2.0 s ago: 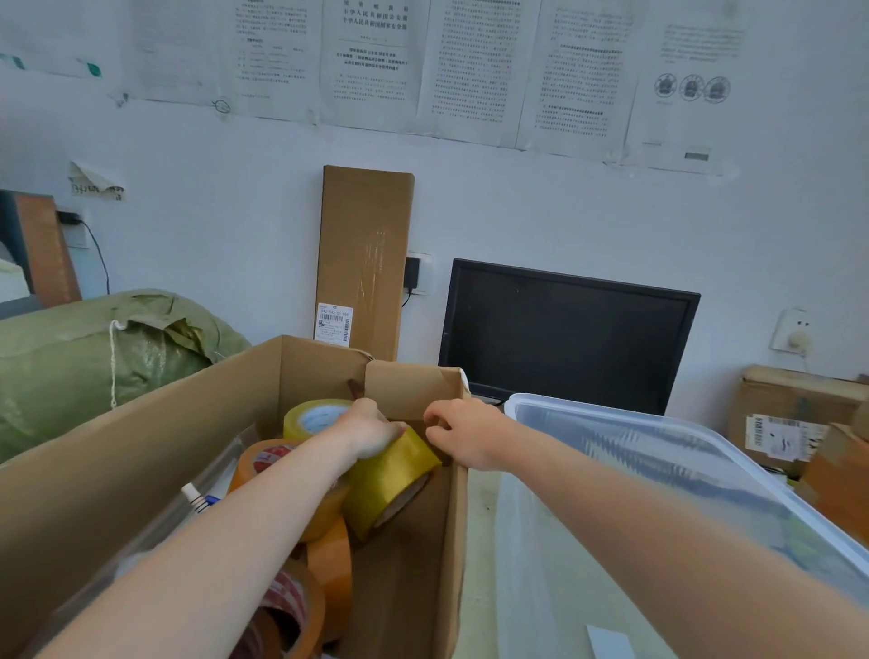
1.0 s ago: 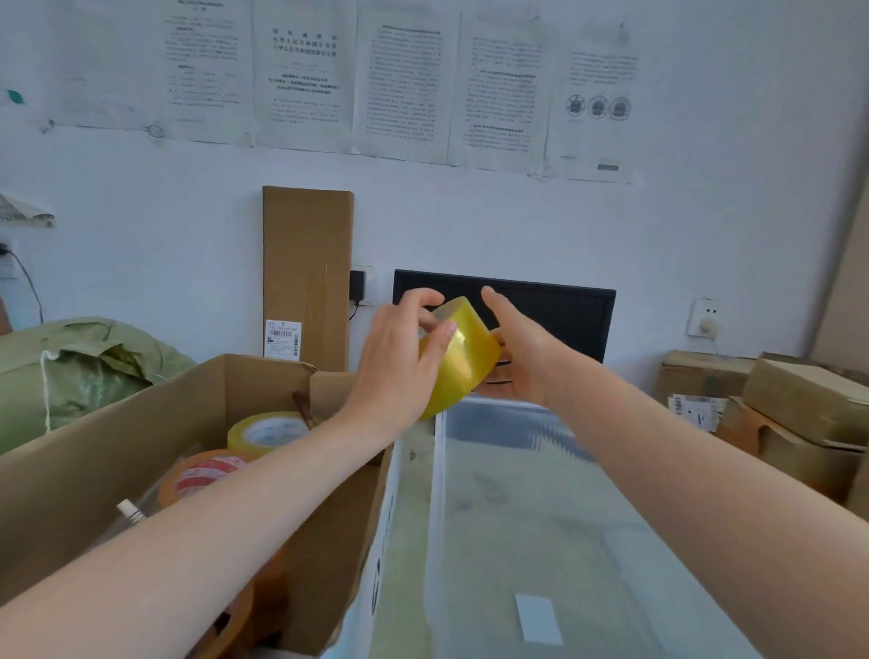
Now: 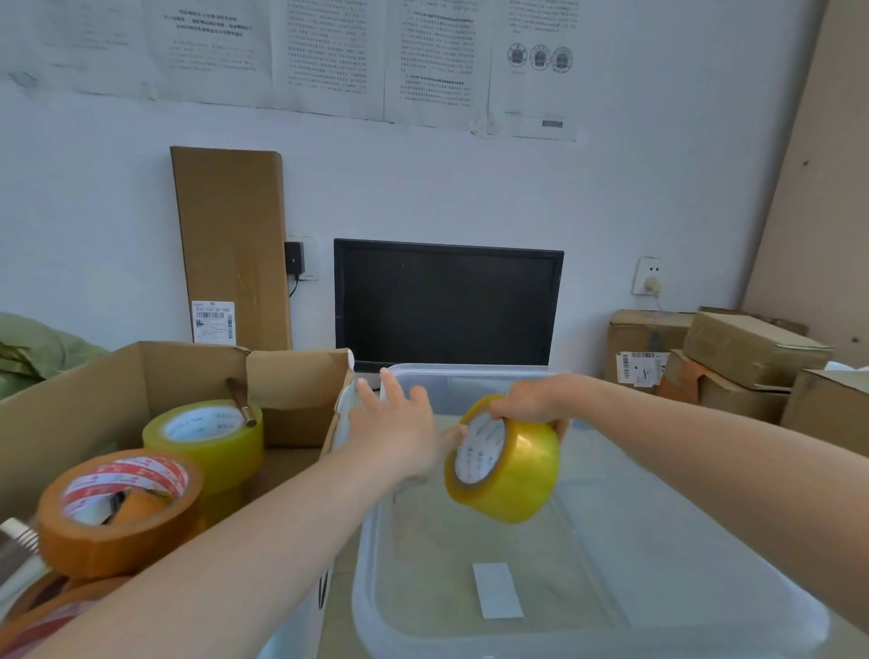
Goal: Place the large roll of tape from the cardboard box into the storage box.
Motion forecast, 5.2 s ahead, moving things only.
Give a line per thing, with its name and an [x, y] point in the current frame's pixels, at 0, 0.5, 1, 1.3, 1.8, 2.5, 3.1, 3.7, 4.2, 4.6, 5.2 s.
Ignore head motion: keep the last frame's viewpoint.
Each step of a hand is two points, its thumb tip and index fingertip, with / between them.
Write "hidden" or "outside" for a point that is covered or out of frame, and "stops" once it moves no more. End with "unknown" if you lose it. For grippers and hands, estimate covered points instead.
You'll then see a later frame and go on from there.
large yellow tape roll: [502, 459] [457, 507] [451, 536] [432, 515] [440, 521] stops
large yellow tape roll: [205, 440] [205, 440] [205, 440] [205, 440] [205, 440] [245, 437] [235, 428] [232, 360] [388, 320] [479, 407] [450, 466]
brown pen with gold tip: [240, 401] [240, 401] [240, 401] [240, 401] [240, 401] [230, 399] [244, 437] [258, 477] stops
left hand: [467, 423]/[419, 381] [458, 429]/[426, 391] [456, 428]/[428, 400] [455, 427]/[427, 397] [430, 392]/[420, 386] [215, 441]/[204, 430] [215, 405]/[200, 424] [222, 323]/[216, 338] [394, 343]/[368, 330] [485, 412]/[466, 391] [463, 467]/[450, 444]
right hand: [485, 410]/[502, 413] [480, 467]/[501, 470] [470, 566]/[462, 457] [438, 532]/[446, 446] [448, 421]/[465, 399] [243, 431]/[235, 406] [272, 440]/[273, 402] [269, 380]/[252, 295] [414, 364]/[407, 329] [500, 425]/[495, 394] [477, 477]/[466, 447]

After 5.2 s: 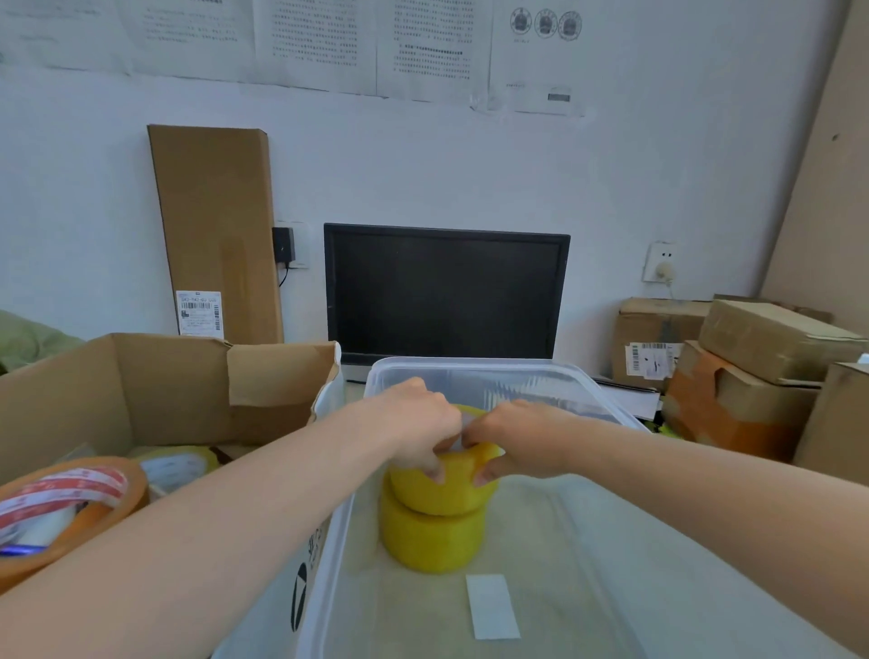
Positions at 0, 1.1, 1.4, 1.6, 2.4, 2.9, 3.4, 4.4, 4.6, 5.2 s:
large yellow tape roll: [441, 469] [427, 483] stops
large yellow tape roll: [176, 470] [176, 470] [176, 470] [176, 470] [188, 463] [159, 374] [183, 301] [235, 364] [235, 355] [299, 297]
small wooden stick: hidden hidden hidden hidden hidden [184, 383] [198, 300] [249, 403] [266, 416] [211, 560]
left hand: [455, 471]/[441, 445] [271, 393]/[269, 366] [156, 411]/[148, 399] [125, 401]/[101, 430] [167, 432]/[149, 479] [144, 353]/[147, 335] [161, 309]/[172, 241] [196, 357]/[190, 375] [200, 395]/[170, 407] [266, 347]/[248, 296]
right hand: [471, 482]/[460, 448] [319, 401]/[317, 378] [204, 424]/[205, 397] [188, 444]/[188, 418] [199, 470]/[207, 445] [173, 370]/[215, 364] [205, 322]/[205, 320] [212, 356]/[246, 316] [220, 383]/[240, 297] [311, 272]/[339, 252]

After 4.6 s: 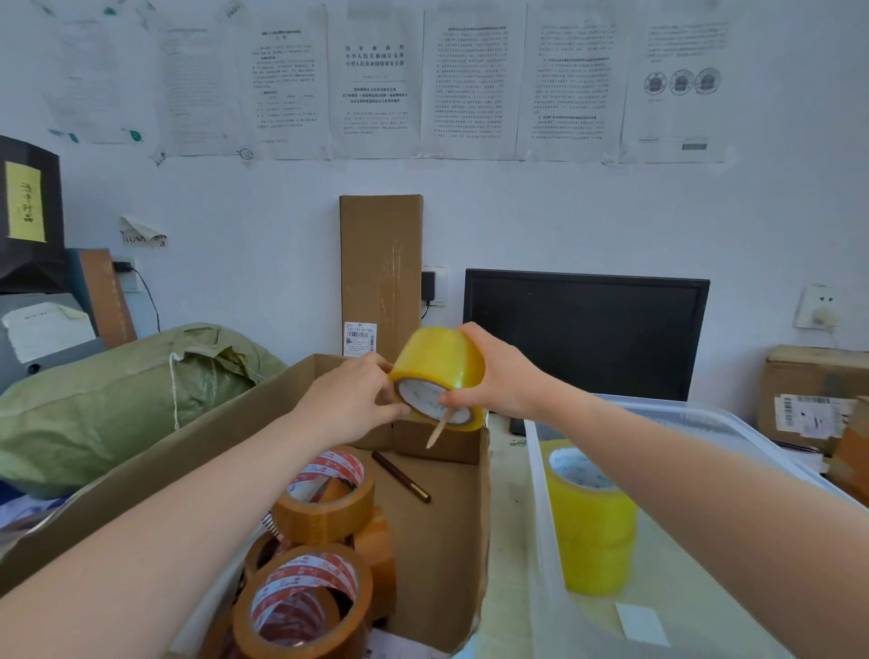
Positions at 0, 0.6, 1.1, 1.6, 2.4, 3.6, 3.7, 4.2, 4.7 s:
large yellow tape roll: [440, 378] [505, 338] [614, 364] [584, 439] [590, 449] stops
orange-brown tape roll: [324, 495] [324, 495] [324, 495] [324, 495] [324, 495] [284, 520] [285, 519] [283, 418] [457, 367]
orange-brown tape roll: [377, 560] [377, 560] [377, 560] [377, 560] [377, 560] [397, 556] [401, 555] [429, 434] [552, 423]
small wooden stick: [439, 429] [400, 541] [400, 541] [400, 541] [400, 541] hidden hidden hidden hidden
left hand: [411, 407]/[387, 414] [479, 374]/[464, 335] [648, 411]/[576, 285] [614, 462]/[562, 368] [515, 423]/[500, 385] [328, 504]/[275, 517] [327, 501]/[278, 516] [310, 433]/[293, 439] [486, 401]/[487, 372]
right hand: [433, 398]/[441, 334] [515, 319]/[525, 303] [646, 333]/[618, 359] [609, 416]/[602, 424] [544, 398]/[544, 402] [370, 527]/[385, 510] [375, 523]/[389, 504] [421, 395]/[419, 397] [565, 364]/[551, 358]

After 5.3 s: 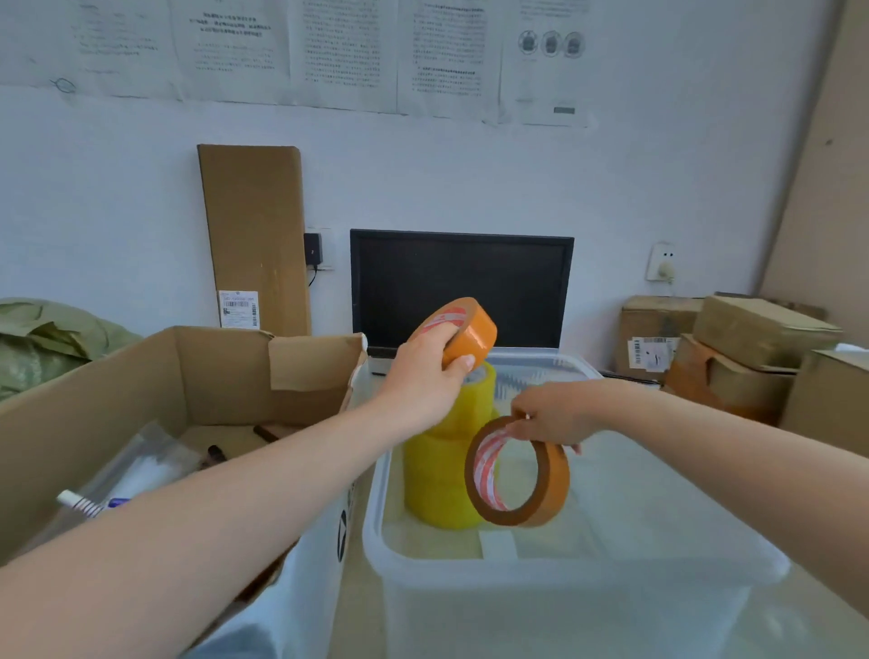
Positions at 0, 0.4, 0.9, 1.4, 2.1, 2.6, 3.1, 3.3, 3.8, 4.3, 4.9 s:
orange-brown tape roll: [455, 334] [454, 358] [460, 367] [502, 381] [461, 526] [442, 538] stops
orange-brown tape roll: [517, 472] [468, 543] [449, 582] stops
orange-brown tape roll: [114, 594] [114, 594] [114, 594] [114, 594] [114, 594] [114, 594] [114, 594] [114, 594] [123, 595] [120, 593] [98, 557]
orange-brown tape roll: [233, 530] [233, 530] [233, 530] [233, 530] [233, 530] [233, 530] [233, 530] [233, 530] [233, 530] [241, 541] [233, 456]
left hand: [477, 356]/[467, 316] [482, 377]/[480, 338] [488, 389]/[488, 364] [519, 398]/[510, 363] [497, 388]/[481, 399] [492, 372]/[479, 372] [312, 362]/[315, 351] [222, 415]/[226, 398] [147, 555]/[151, 540] [157, 558]/[144, 576] [155, 502]/[128, 533]
right hand: [500, 431]/[525, 441] [484, 513]/[493, 526] [510, 402]/[500, 411] [508, 361]/[512, 392] [480, 497]/[486, 510] [472, 451]/[474, 463] [363, 371]/[366, 387] [267, 405]/[275, 415] [211, 499]/[204, 471] [205, 535]/[184, 524] [245, 416]/[265, 410]

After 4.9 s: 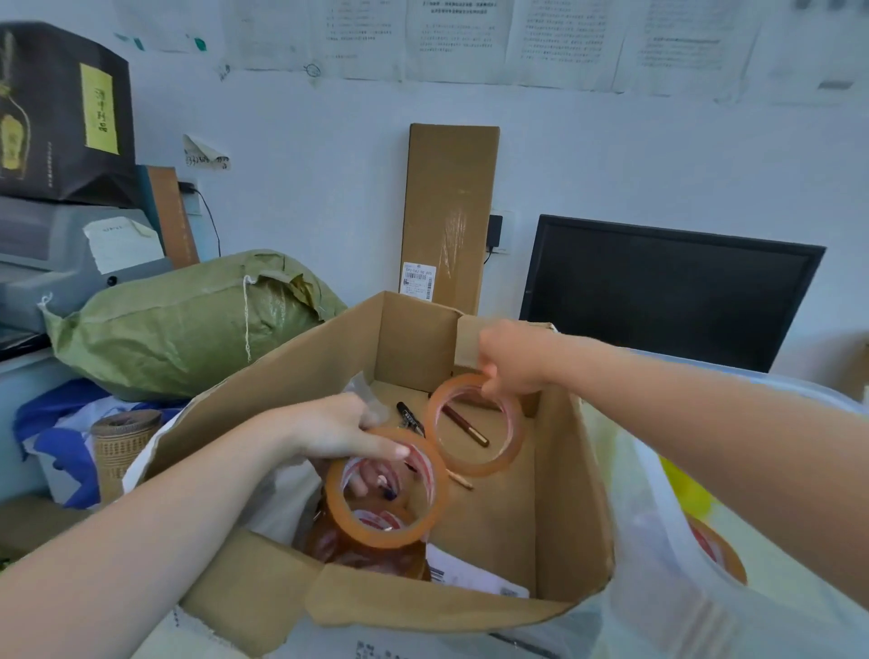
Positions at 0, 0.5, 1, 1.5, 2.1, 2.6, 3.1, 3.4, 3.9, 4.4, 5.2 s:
orange-brown tape roll: [387, 486] [476, 365] [695, 321] [729, 369] [751, 372] [795, 498] [710, 502] stops
orange-brown tape roll: [474, 424] [592, 350] [826, 448] [741, 541] [713, 552] stops
orange-brown tape roll: hidden [370, 543] [370, 543] [370, 543] [370, 543] [370, 543] [370, 543] [370, 543] [370, 543] [365, 542] [376, 474]
orange-brown tape roll: [375, 474] [375, 474] [375, 474] [375, 474] [375, 474] [375, 474] [375, 474] [375, 474] [375, 474] [375, 474] [433, 478]
black-and-white striped pen: [356, 448] [356, 448] [356, 448] [356, 448] [356, 448] [356, 448] [356, 448] [356, 448] [356, 448] [364, 455] [376, 465]
left hand: [413, 449]/[385, 469] [462, 308]/[445, 352] [632, 274]/[624, 305] [683, 325]/[650, 348] [701, 328]/[665, 350] [718, 329]/[701, 362] [722, 337]/[704, 374] [712, 340]/[698, 373] [501, 344]/[495, 369] [373, 515]/[360, 503] [384, 430]/[358, 452]
right hand: [476, 388]/[498, 387] [604, 313]/[628, 331] [798, 382]/[819, 397] [744, 496]/[790, 530] [821, 351]/[779, 383] [762, 438]/[798, 487] [727, 465]/[716, 487] [724, 392]/[716, 412] [526, 352]/[517, 352] [413, 444]/[408, 443] [414, 436]/[437, 446]

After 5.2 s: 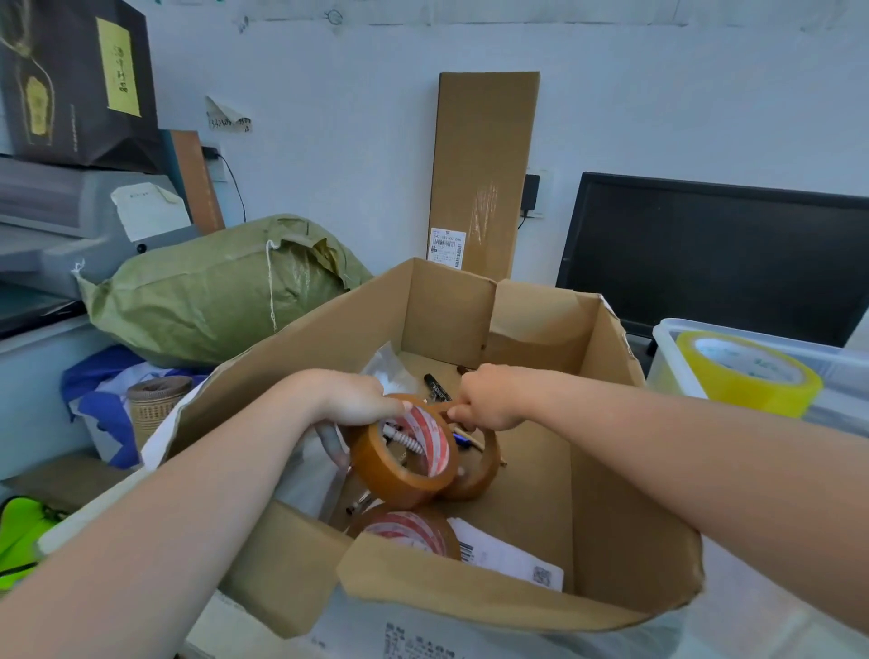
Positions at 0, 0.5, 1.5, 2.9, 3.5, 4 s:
orange-brown tape roll: [405, 450] [388, 331] [413, 308] outside outside outside
orange-brown tape roll: [464, 455] [445, 367] [448, 344] outside outside outside
black-and-white striped pen: [403, 439] [423, 379] [518, 477] [518, 477] hidden hidden
left hand: [413, 403]/[385, 425] [361, 292]/[345, 315] [373, 287]/[403, 299] [813, 245]/[780, 281] [864, 347]/[810, 355] [863, 346]/[806, 352]
right hand: [444, 410]/[469, 420] [461, 353]/[461, 349] [470, 312]/[469, 282] outside outside outside

